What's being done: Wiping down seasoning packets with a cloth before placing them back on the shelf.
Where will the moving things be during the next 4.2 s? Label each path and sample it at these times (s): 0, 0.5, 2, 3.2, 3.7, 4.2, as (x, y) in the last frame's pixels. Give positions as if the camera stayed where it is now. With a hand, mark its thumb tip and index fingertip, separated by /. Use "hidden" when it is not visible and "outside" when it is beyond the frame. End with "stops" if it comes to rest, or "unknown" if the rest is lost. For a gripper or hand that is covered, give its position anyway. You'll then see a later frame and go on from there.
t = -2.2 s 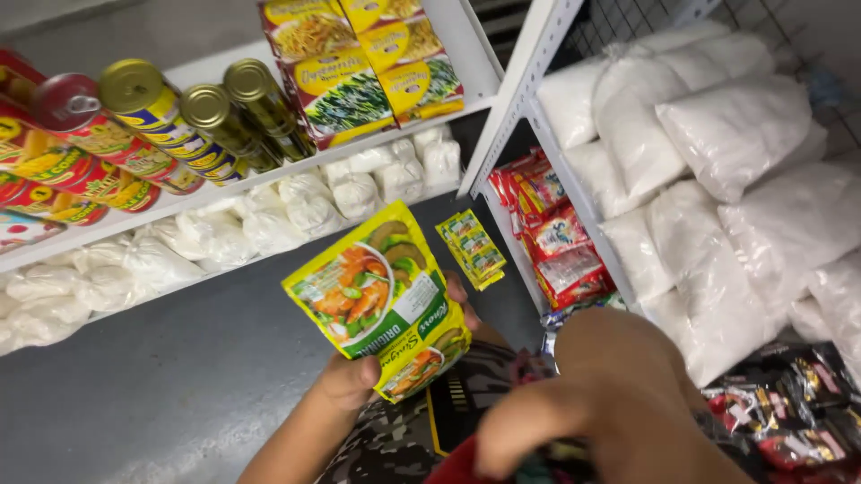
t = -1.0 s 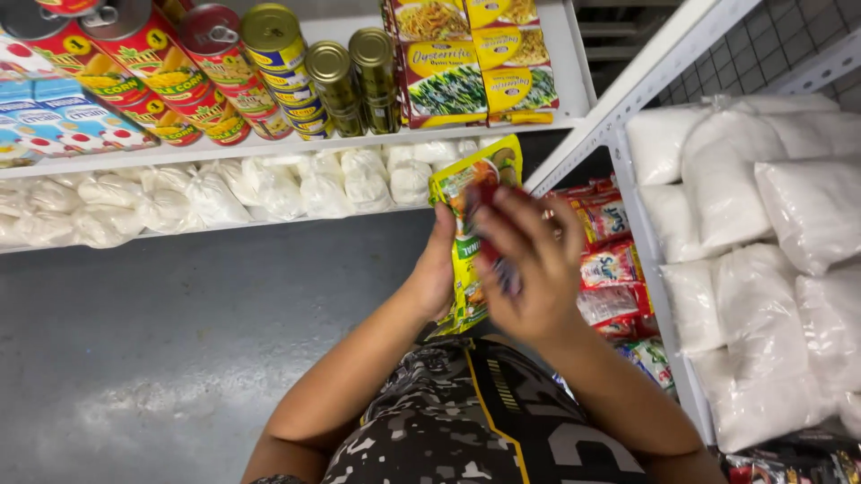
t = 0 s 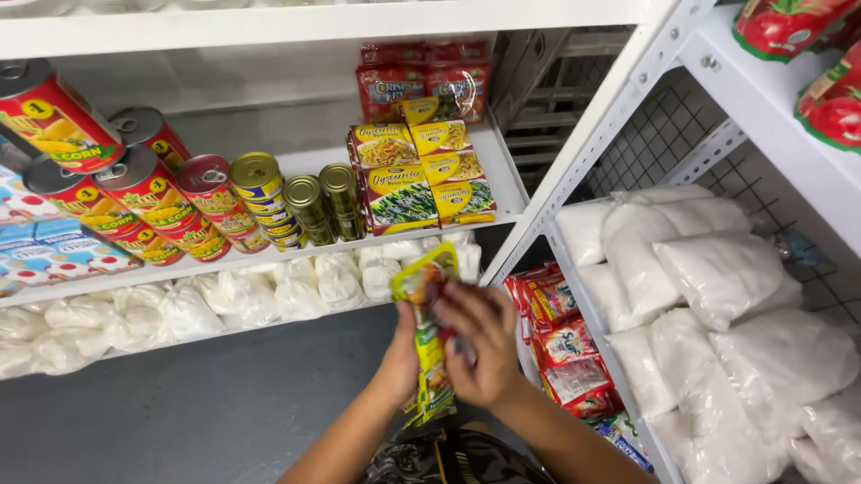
dark red cloth: (449, 316) (466, 280) (443, 299) (435, 353) (464, 318) (499, 353)
strip of large yellow Knorr packets: (428, 329) (439, 334) (419, 287) (380, 263) (391, 271) (428, 318)
left hand: (399, 306)/(443, 290) (429, 285)/(470, 277) (420, 292)/(455, 279) (321, 264)/(387, 228) (337, 250)/(404, 224) (355, 227)/(429, 236)
right hand: (448, 343)/(437, 304) (455, 294)/(457, 249) (429, 306)/(430, 274) (417, 373)/(412, 352) (457, 314)/(460, 282) (471, 355)/(449, 321)

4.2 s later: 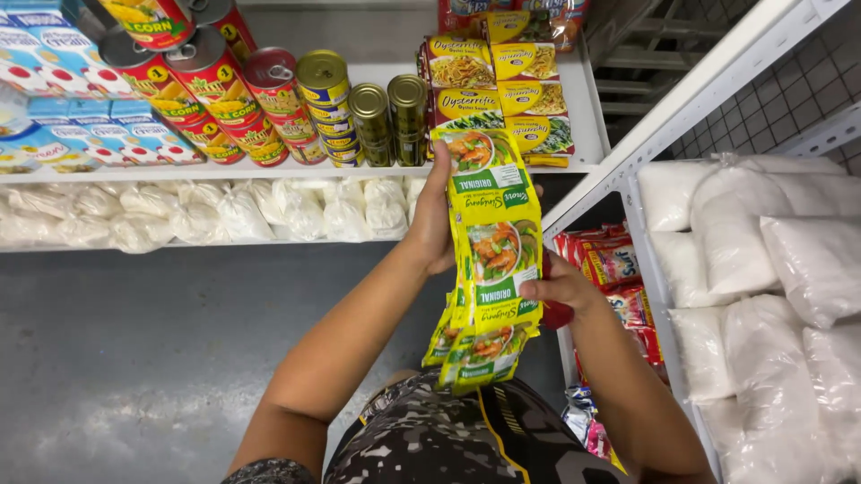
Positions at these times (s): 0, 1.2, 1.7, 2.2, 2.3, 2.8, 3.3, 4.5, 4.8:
dark red cloth: (554, 298) (496, 276) (510, 284) (550, 315) (548, 315) (554, 263) (480, 316) (555, 259) (577, 242)
strip of large yellow Knorr packets: (490, 249) (469, 209) (461, 209) (475, 229) (461, 220) (518, 278) (479, 272) (497, 291) (513, 282)
left hand: (435, 132)/(512, 157) (441, 182)/(476, 160) (449, 181)/(463, 172) (449, 217)/(470, 163) (450, 227)/(468, 161) (472, 221)/(475, 251) (464, 255)/(501, 266) (498, 274)/(505, 263) (504, 267)/(520, 276)
right hand: (525, 295)/(507, 256) (470, 294)/(467, 270) (495, 279)/(499, 256) (534, 274)/(521, 244) (538, 289)/(524, 257) (530, 282)/(524, 250) (463, 331)/(455, 302) (538, 255)/(542, 241) (578, 225)/(573, 218)

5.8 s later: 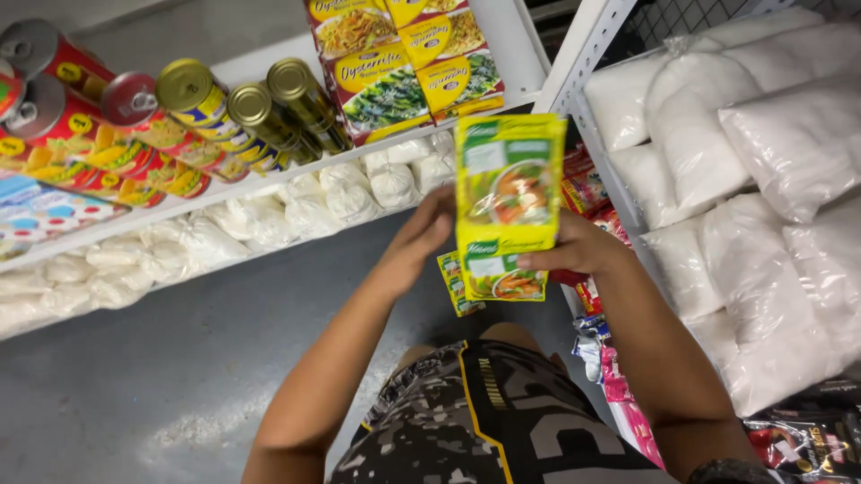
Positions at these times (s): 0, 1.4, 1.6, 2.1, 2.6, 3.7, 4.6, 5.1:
dark red cloth: (568, 273) (542, 172) (554, 167) (535, 160) (543, 148) (533, 166) (510, 233) (475, 252)
left hand: (452, 216)/(465, 184) outside outside outside (506, 2)/outside (491, 127)/(526, 69) (691, 451)/(696, 457) unknown
right hand: (530, 273)/(507, 234) (559, 141)/(544, 135) (576, 132)/(544, 123) (558, 123)/(547, 124) (557, 112)/(554, 116) (540, 126)/(537, 132) (513, 201)/(510, 199) (462, 238)/(471, 240)

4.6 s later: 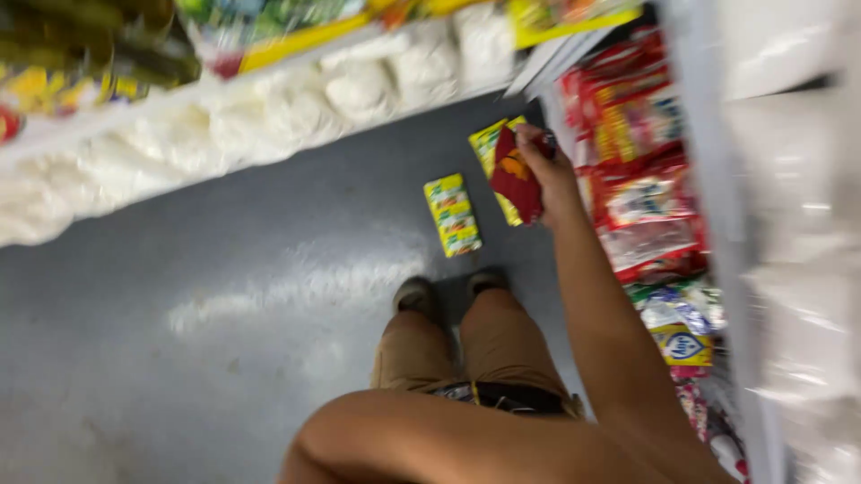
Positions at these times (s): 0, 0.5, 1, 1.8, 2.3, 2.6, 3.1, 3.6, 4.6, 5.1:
dark red cloth: (517, 175) (477, 165) (462, 167) (530, 242) (567, 389) (580, 400) outside hidden hidden hidden
strip of small yellow Knorr packets: (453, 215) (453, 215) (452, 182) (496, 184) outside hidden hidden hidden hidden hidden
right hand: (526, 128)/(523, 114) (460, 146)/(472, 147) (454, 187)/(474, 149) (502, 227)/(522, 170) (559, 360)/(570, 308) (570, 383)/(593, 322) outside unknown

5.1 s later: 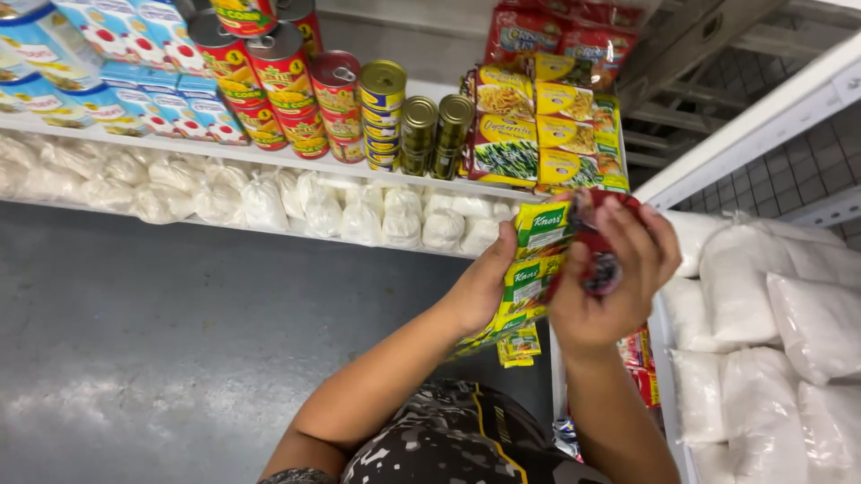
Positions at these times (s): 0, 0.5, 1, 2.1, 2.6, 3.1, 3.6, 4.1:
dark red cloth: (599, 245) (525, 259) (502, 303) (492, 328) (550, 309) (573, 251) (497, 281) (521, 258)
strip of small yellow Knorr packets: (527, 276) (514, 252) (493, 219) (471, 230) (479, 256) (508, 276) (469, 233) (477, 251)
left hand: (511, 221)/(554, 205) (480, 204)/(525, 180) (422, 206)/(477, 152) (413, 194)/(481, 167) (412, 188)/(499, 177) (486, 250)/(518, 262) (436, 222)/(509, 224) (435, 221)/(508, 221)
right hand: (570, 243)/(597, 208) (487, 269)/(506, 239) (473, 327)/(481, 299) (467, 358)/(466, 338) (528, 319)/(510, 279) (533, 237)/(548, 225) (471, 304)/(473, 266) (497, 259)/(498, 234)

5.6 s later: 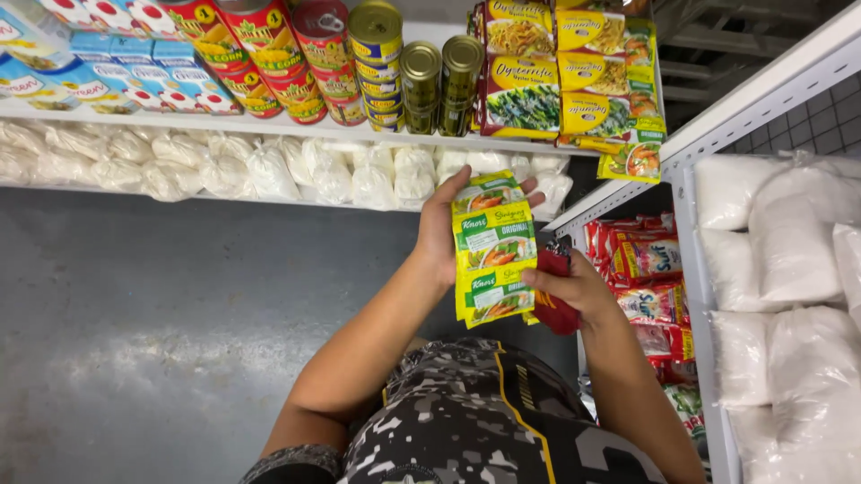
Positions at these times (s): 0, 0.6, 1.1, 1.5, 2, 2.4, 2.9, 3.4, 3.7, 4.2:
dark red cloth: (554, 289) (534, 256) (507, 273) (525, 274) (558, 252) (571, 255) (547, 234) (521, 268) (557, 241) (525, 268)
strip of small yellow Knorr packets: (494, 249) (489, 220) (488, 218) (489, 222) (503, 236) (512, 239) (511, 224) (518, 216) (511, 236) (514, 218)
left hand: (464, 168)/(515, 177) (503, 209)/(515, 208) (457, 192)/(505, 192) (465, 196)/(513, 198) (451, 194)/(537, 204) (487, 209)/(545, 228) (499, 200)/(547, 209) (491, 181)/(546, 205) (492, 210)/(531, 224) (479, 184)/(542, 198)
right hand: (515, 279)/(527, 272) (512, 250)/(525, 220) (486, 283)/(481, 253) (507, 295)/(495, 256) (540, 261)/(538, 230) (548, 264)/(548, 233) (529, 257)/(519, 213) (509, 299)/(495, 252) (538, 269)/(531, 221) (513, 293)/(498, 252)

